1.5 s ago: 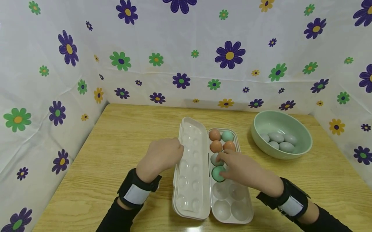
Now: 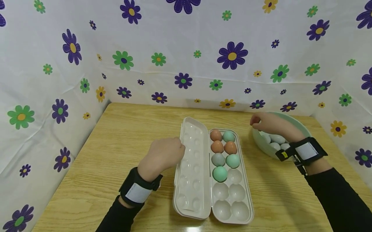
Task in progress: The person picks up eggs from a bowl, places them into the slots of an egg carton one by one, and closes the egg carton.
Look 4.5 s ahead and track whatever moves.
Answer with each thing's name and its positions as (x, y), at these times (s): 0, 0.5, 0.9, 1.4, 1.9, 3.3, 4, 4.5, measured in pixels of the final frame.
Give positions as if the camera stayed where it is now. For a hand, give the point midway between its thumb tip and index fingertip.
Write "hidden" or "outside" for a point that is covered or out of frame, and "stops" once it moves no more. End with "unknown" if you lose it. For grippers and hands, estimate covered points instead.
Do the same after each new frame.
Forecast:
right hand: (242, 125) (258, 118) (260, 122) (258, 130) (262, 137) stops

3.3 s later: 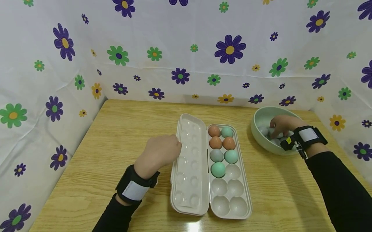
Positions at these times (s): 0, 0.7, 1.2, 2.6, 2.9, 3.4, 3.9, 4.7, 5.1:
pale grey egg: (276, 133) (276, 133) (276, 131) (272, 123) (272, 122) (271, 122) (270, 124) (267, 128) (264, 132)
right hand: (260, 133) (260, 133) (261, 131) (259, 124) (259, 124) (257, 124) (255, 125) (252, 130) (249, 133)

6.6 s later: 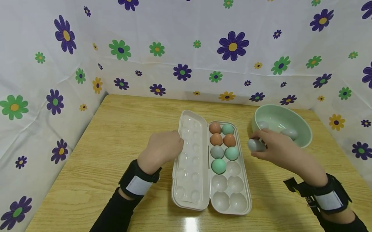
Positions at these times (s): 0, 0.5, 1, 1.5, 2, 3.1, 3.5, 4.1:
pale grey egg: (256, 145) (247, 154) (237, 160) (233, 165) stops
right hand: (240, 145) (233, 153) (226, 159) (221, 163) stops

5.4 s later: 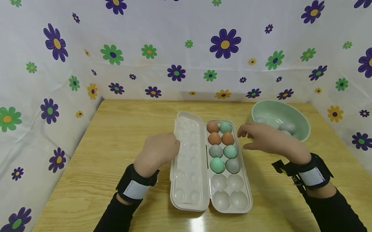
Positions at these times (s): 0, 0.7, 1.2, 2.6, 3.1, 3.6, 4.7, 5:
right hand: (231, 141) (243, 118) (245, 117) (247, 124) (248, 124) (249, 125) (250, 121) (251, 119)

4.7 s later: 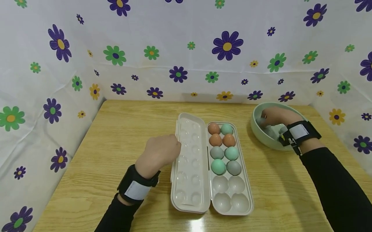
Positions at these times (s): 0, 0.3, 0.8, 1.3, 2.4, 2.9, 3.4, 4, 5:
pale grey egg: (262, 122) (263, 120) (264, 117) (263, 116) (258, 121) (254, 127) (252, 133) (249, 135) (243, 141)
right hand: (251, 123) (252, 120) (253, 120) (251, 119) (246, 123) (243, 127) (239, 132) (236, 135) (231, 141)

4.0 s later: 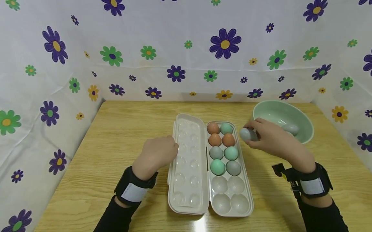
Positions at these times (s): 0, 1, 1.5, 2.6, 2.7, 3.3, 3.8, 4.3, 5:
pale grey egg: (248, 135) (242, 141) (239, 146) (226, 164) (225, 165) (222, 172) (218, 177) (218, 179) (219, 184)
right hand: (235, 135) (230, 141) (228, 146) (216, 163) (216, 164) (213, 170) (210, 175) (210, 176) (208, 180)

